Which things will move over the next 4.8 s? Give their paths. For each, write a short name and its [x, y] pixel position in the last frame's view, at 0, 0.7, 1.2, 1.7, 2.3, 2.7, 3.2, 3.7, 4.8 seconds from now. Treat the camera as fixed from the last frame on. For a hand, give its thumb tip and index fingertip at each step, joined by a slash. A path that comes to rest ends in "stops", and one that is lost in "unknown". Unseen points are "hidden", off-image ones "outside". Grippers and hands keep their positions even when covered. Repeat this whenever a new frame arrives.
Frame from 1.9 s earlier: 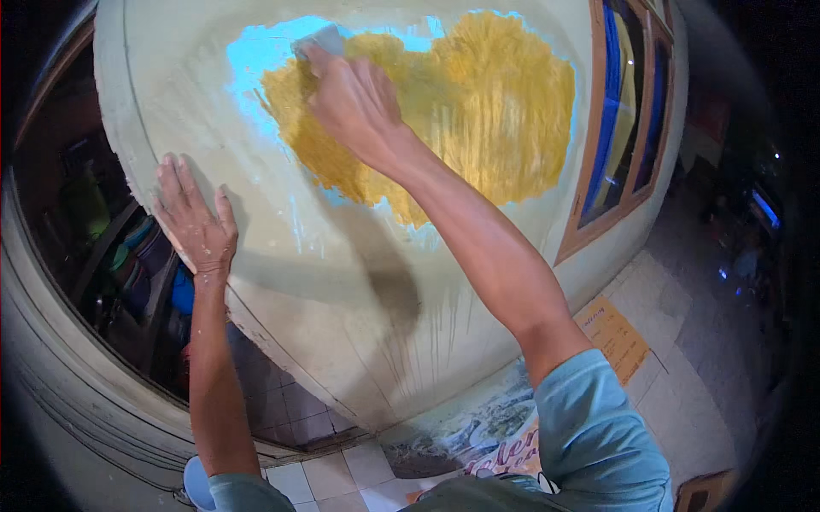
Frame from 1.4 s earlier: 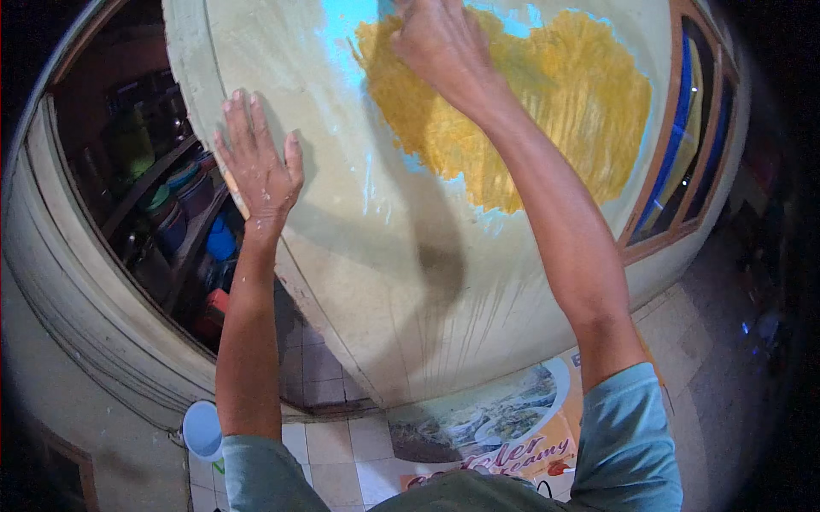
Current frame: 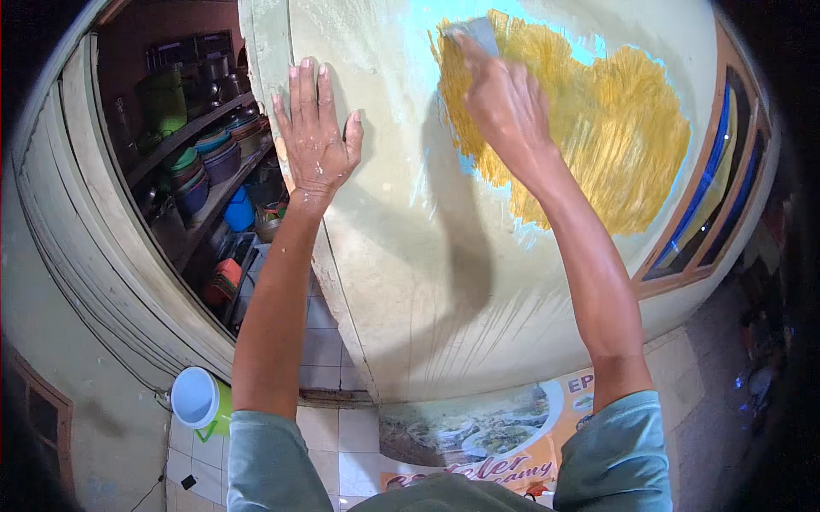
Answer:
metal paint scraper with yellow handle: [475, 42] [453, 1] [452, 17] [442, 38] [464, 112] [446, 71] [433, 45] [432, 17] [406, 21]
right hand: [474, 73]/[461, 34] [463, 48]/[442, 2] [458, 59]/[436, 13] [447, 77]/[434, 31] [455, 152]/[450, 101] [444, 121]/[436, 71] [430, 96]/[423, 46] [431, 78]/[422, 23] [401, 69]/[394, 22]

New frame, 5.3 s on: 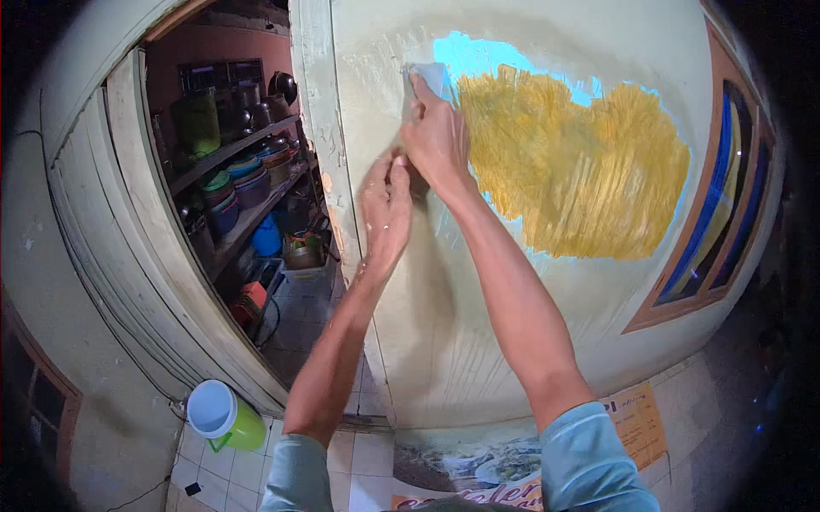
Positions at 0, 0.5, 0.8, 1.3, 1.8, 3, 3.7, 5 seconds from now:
metal paint scraper with yellow handle: [429, 87] [419, 144] [420, 144] [416, 117] [411, 138] [413, 148] [397, 72] [418, 69]
left hand: [407, 165]/[396, 142] [418, 171]/[428, 183] [416, 156]/[419, 180] [412, 128]/[417, 165] [413, 145]/[419, 161] [413, 154]/[415, 184] [400, 82]/[402, 107] [422, 78]/[430, 105]
right hand: [418, 115]/[420, 80] [462, 136]/[466, 109] [526, 115]/[542, 85] unknown

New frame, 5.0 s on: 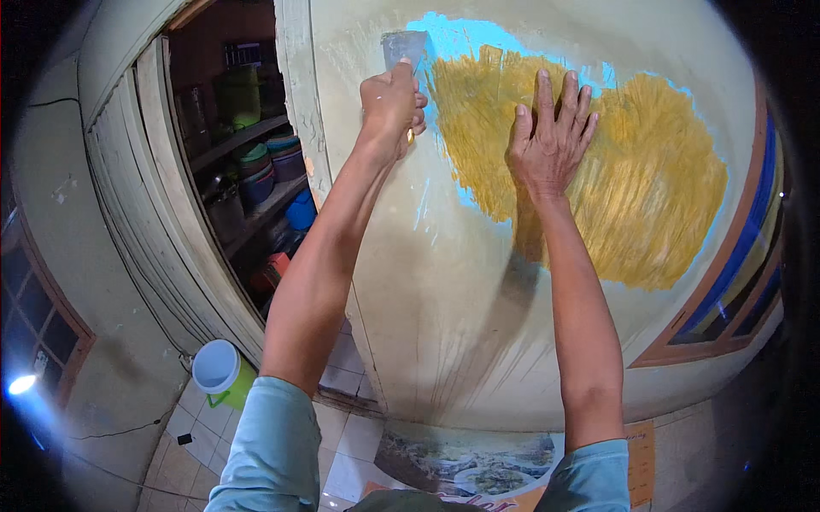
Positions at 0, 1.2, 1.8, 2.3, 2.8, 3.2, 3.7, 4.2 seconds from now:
metal paint scraper with yellow handle: [404, 56] [418, 73] [428, 62] [433, 75] [428, 101] [431, 93] [442, 111] [445, 103]
left hand: [407, 66]/[416, 93] [426, 75]/[426, 104] [433, 70]/[439, 102] [440, 82]/[441, 110] [431, 103]/[435, 135] [433, 92]/[438, 124] [443, 110]/[447, 144] [446, 103]/[450, 135]

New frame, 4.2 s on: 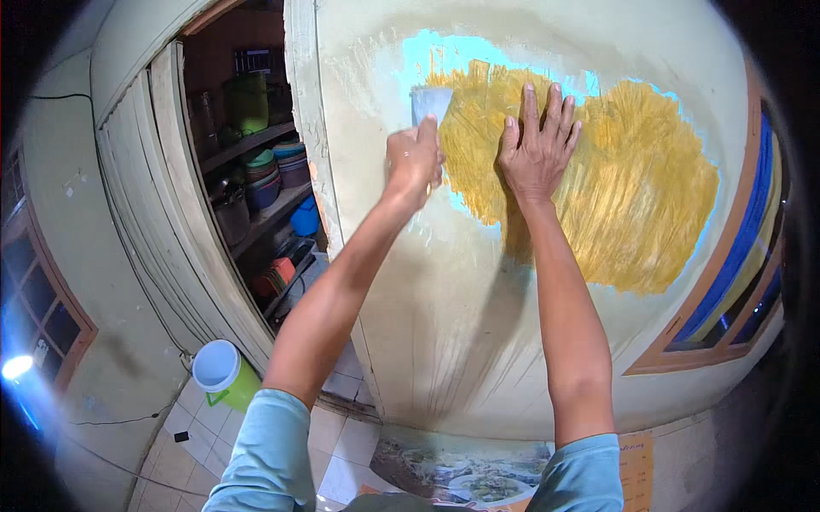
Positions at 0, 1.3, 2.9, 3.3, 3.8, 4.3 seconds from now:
metal paint scraper with yellow handle: [429, 110] [424, 89] [445, 119] [447, 104] [446, 102] [438, 79]
left hand: [431, 111]/[435, 141] [429, 88]/[430, 118] [444, 105]/[445, 134] [448, 101]/[450, 130] [452, 102]/[451, 130] [445, 84]/[442, 110]

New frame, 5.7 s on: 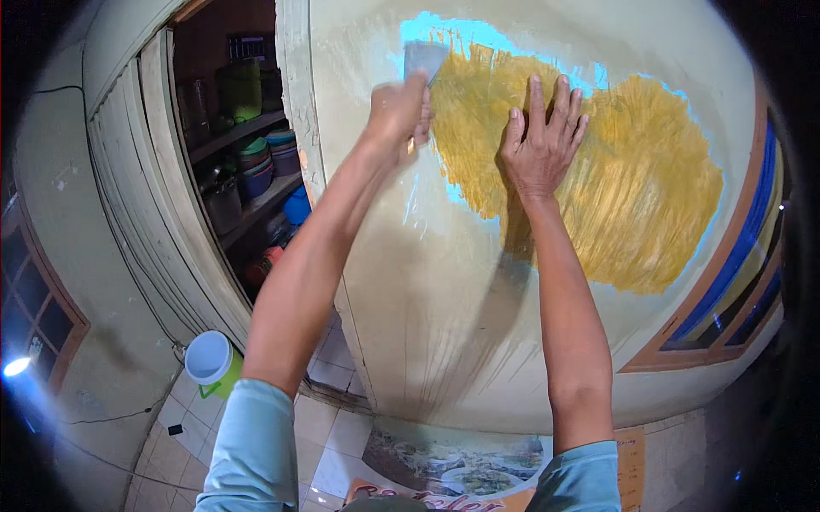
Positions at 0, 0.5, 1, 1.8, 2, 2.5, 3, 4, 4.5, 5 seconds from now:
metal paint scraper with yellow handle: [422, 65] [398, 92] [389, 69] [400, 129] [395, 81] [393, 75] [391, 76] [397, 113] [396, 115] [409, 107]
left hand: [429, 73]/[423, 103] [398, 96]/[396, 127] [394, 77]/[395, 107] [404, 131]/[408, 166] [397, 84]/[402, 121] [398, 79]/[402, 112] [397, 83]/[399, 114] [401, 114]/[403, 147] [401, 114]/[404, 149] [412, 109]/[417, 142]

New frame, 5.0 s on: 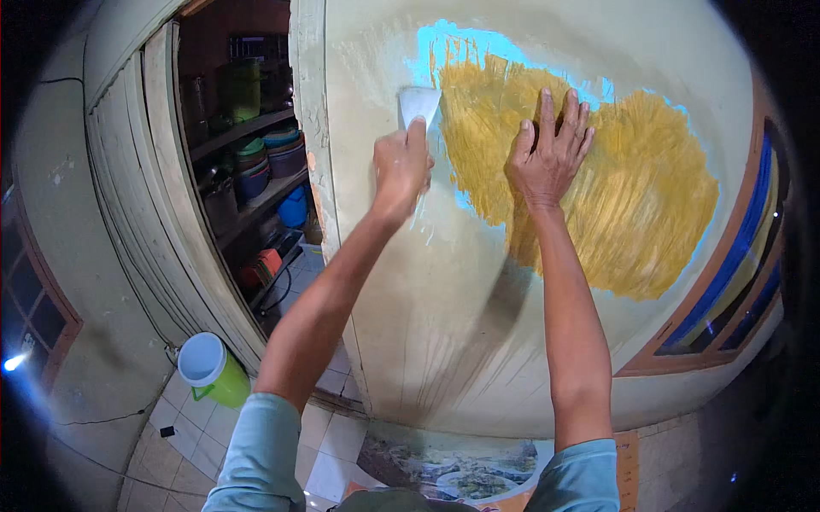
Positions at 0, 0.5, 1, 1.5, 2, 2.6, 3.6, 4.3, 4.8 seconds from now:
metal paint scraper with yellow handle: [418, 111] [417, 92] [409, 67] [409, 44] [404, 51] [410, 75] [469, 69] [482, 88] [471, 81]
left hand: [420, 113]/[424, 146] [421, 100]/[425, 133] [415, 76]/[417, 107] [417, 51]/[416, 78] [408, 60]/[411, 89] [415, 82]/[423, 113] [409, 125]/[382, 74] stops
right hand: [528, 120]/[545, 87] [527, 120]/[543, 87] [525, 120]/[542, 87] [526, 119]/[542, 86] [528, 120]/[544, 87] [531, 125]/[548, 91] [476, 104]/[465, 68] [481, 123]/[474, 80] [475, 121]/[467, 76]

